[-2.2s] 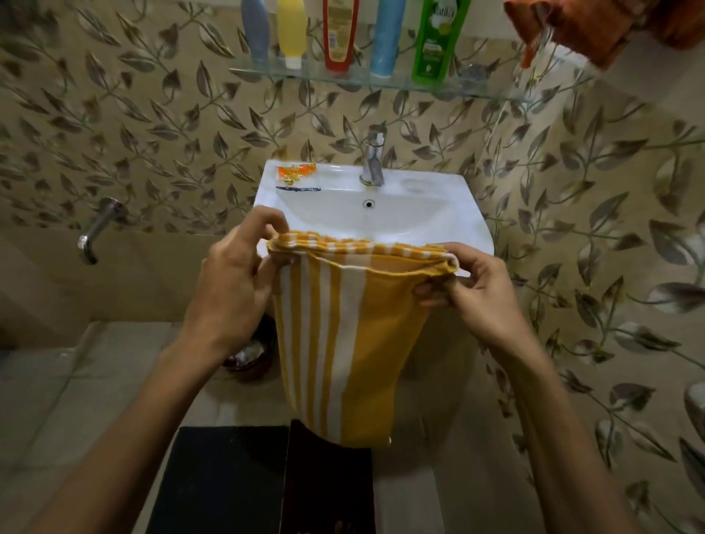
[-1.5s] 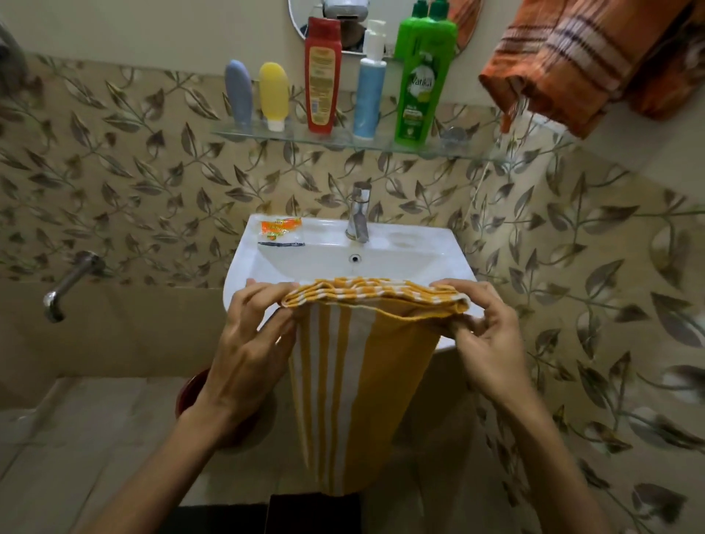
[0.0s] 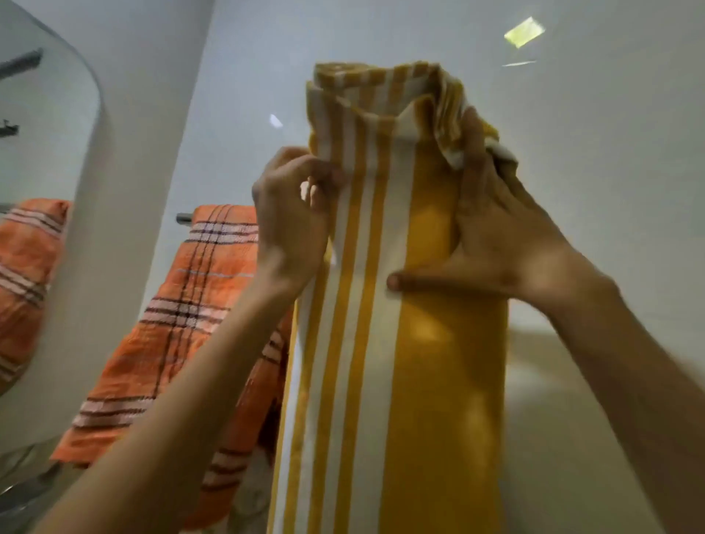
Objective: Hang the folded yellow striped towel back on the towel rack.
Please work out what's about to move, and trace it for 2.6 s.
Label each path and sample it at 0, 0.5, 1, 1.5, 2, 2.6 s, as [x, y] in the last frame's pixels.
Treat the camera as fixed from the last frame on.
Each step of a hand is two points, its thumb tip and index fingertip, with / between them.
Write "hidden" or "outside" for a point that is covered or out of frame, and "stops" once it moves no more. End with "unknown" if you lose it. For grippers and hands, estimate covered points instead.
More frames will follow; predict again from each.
yellow and white striped towel: [391, 308] [406, 335] [417, 354] [401, 340] [392, 344] [395, 347]

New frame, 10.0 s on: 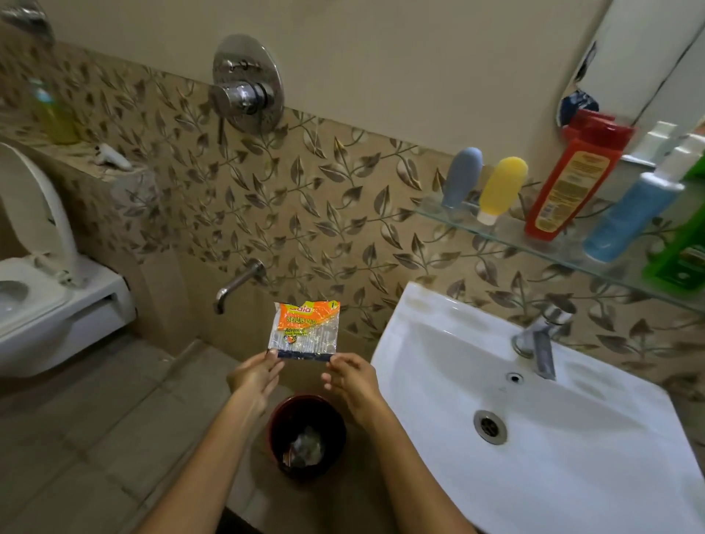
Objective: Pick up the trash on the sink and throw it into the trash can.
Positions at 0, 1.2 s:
orange and clear plastic wrapper: [305, 330] [303, 426]
left hand: [278, 352]/[274, 352] [286, 439]/[283, 440]
right hand: [333, 360]/[330, 360] [311, 454]/[311, 454]

